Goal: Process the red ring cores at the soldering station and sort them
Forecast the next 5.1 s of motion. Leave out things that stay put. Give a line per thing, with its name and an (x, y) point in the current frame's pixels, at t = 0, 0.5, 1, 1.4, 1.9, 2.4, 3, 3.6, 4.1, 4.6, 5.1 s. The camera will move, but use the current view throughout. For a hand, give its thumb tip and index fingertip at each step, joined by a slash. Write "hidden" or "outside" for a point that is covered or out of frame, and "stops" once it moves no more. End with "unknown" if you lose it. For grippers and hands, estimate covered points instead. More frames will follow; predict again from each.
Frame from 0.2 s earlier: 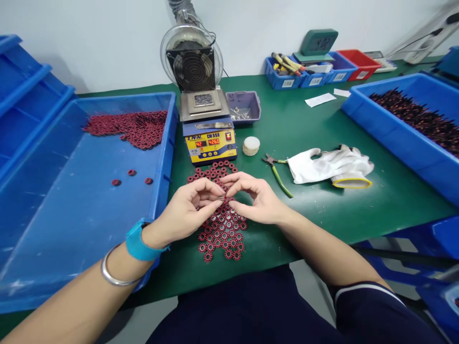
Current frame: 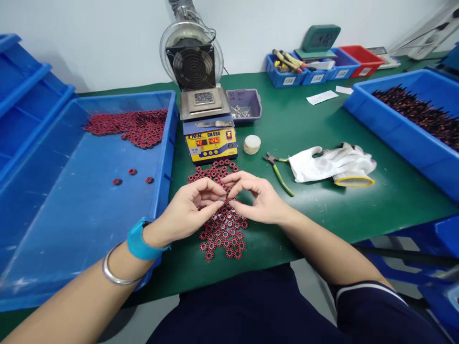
right hand: (231, 205)/(231, 203) (231, 206)/(232, 206) (231, 204)/(237, 206) (231, 196)/(235, 200) (235, 179)/(231, 193) (230, 202)/(229, 205) (232, 195)/(230, 190) (234, 193)/(234, 195) (241, 190)/(233, 179) (234, 191)/(230, 191) (235, 197)/(233, 201)

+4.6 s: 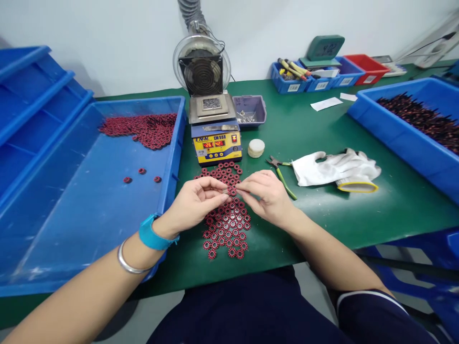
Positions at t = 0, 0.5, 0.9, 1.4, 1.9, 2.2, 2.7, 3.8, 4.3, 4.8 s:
red wire-wound ring core: (229, 192) (234, 196) (232, 201) (231, 202) (229, 201) (228, 195) (224, 187) (226, 191) (227, 196) (231, 203)
left hand: (232, 197)/(226, 189) (239, 201)/(234, 195) (236, 209)/(230, 206) (234, 205)/(228, 208) (231, 202)/(227, 206) (229, 195)/(226, 199) (226, 187)/(221, 190) (226, 192)/(221, 196) (229, 198)/(223, 204) (229, 208)/(227, 215)
right hand: (238, 191)/(234, 191) (239, 197)/(237, 201) (239, 201)/(236, 205) (236, 202)/(234, 207) (234, 201)/(234, 205) (233, 195)/(232, 200) (232, 194)/(222, 187) (231, 197)/(225, 192) (231, 197)/(226, 197) (230, 204)/(236, 213)

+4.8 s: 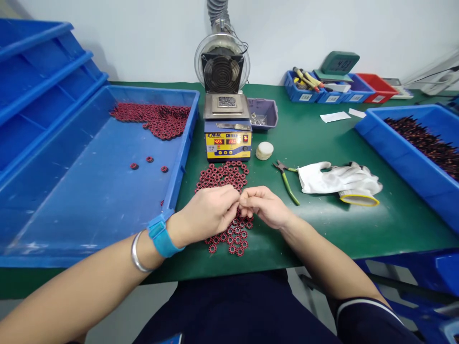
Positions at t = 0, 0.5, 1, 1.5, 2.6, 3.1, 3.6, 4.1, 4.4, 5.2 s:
red wire-wound ring core: (240, 200) (237, 195) (239, 196) (240, 200) (236, 195) (240, 196) (239, 203) (239, 203) (239, 204) (226, 183)
left hand: (237, 204)/(235, 211) (236, 195)/(231, 201) (237, 198)/(234, 204) (238, 204)/(237, 209) (237, 196)/(231, 203) (238, 204)/(233, 209) (237, 210)/(233, 216) (236, 211)/(234, 215) (238, 207)/(234, 210) (228, 183)/(232, 178)
right hand: (239, 200)/(242, 210) (243, 198)/(239, 198) (241, 199)/(243, 200) (241, 195)/(244, 204) (242, 200)/(239, 198) (241, 202)/(240, 204) (239, 202)/(241, 213) (239, 205)/(241, 217) (240, 207)/(241, 214) (245, 187)/(246, 186)

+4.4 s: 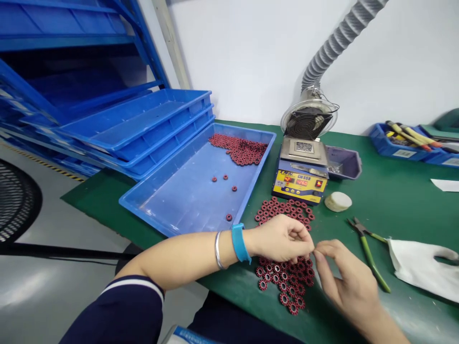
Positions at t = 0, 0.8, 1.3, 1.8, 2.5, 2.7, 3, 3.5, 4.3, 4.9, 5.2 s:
red wire-wound ring core: (314, 249) (300, 221) (312, 232) (306, 224) (307, 217) (315, 223) (318, 230) (319, 243) (325, 233) (316, 133) (302, 137)
left hand: (312, 251)/(308, 253) (302, 222)/(307, 218) (322, 236)/(312, 225) (321, 236)/(312, 220) (319, 227)/(310, 214) (325, 231)/(313, 221) (331, 238)/(308, 232) (325, 241)/(298, 247) (312, 242)/(304, 229) (295, 230)/(290, 220) (289, 231)/(287, 220)
right hand: (316, 253)/(316, 261) (323, 234)/(321, 232) (319, 232)/(317, 237) (327, 232)/(320, 240) (333, 232)/(337, 246) (314, 238)/(317, 230) (313, 237)/(314, 230) (316, 252)/(312, 241) (334, 236)/(323, 226) (316, 129)/(317, 132) (303, 133)/(305, 132)

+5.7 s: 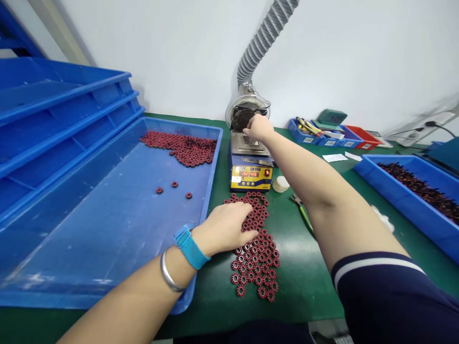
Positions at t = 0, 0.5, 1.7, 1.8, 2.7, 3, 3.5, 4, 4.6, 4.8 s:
red wire-wound ring core: (246, 135) (248, 128) (207, 191) (184, 200) hidden hidden hidden hidden hidden hidden
red wire-wound ring core: hidden hidden hidden hidden (287, 249) (285, 214) (260, 217) (264, 215) stops
left hand: (257, 232)/(250, 218) (256, 231)/(251, 218) (206, 196)/(204, 193) (183, 204)/(179, 204) (204, 196)/(193, 183) (263, 211)/(252, 199) (255, 210)/(245, 222) (263, 218)/(252, 230) (260, 209)/(251, 216) (247, 190)/(238, 199)
right hand: (245, 132)/(247, 129) (246, 126)/(249, 127) (286, 233)/(285, 225) (290, 246)/(286, 237) (288, 255)/(290, 251) (284, 221)/(286, 215) (262, 225)/(258, 216) (267, 221)/(261, 212) stops

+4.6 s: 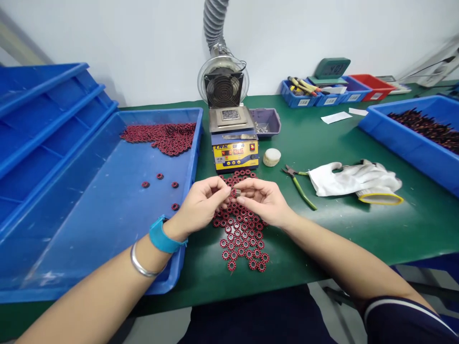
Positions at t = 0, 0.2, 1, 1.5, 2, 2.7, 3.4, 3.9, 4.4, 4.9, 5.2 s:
red wire-wound ring core: (236, 193) (239, 190) (238, 189) (238, 192) (242, 190) (234, 198) (234, 200) (241, 193) (240, 197) (249, 106) (232, 97)
left hand: (234, 187)/(226, 196) (216, 169)/(210, 180) (239, 188)/(231, 193) (232, 187)/(226, 192) (218, 185)/(214, 190) (231, 192)/(226, 200) (231, 198)/(226, 206) (227, 196)/(221, 191) (226, 187)/(220, 196) (235, 204)/(231, 203) (234, 205)/(230, 203)
right hand: (238, 200)/(236, 188) (240, 197)/(239, 186) (241, 196)/(242, 187) (243, 200)/(241, 195) (247, 198)/(244, 195) (242, 206)/(237, 206) (242, 208)/(237, 209) (242, 200)/(244, 190) (242, 202)/(241, 194) (246, 108)/(249, 104) (231, 96)/(233, 97)

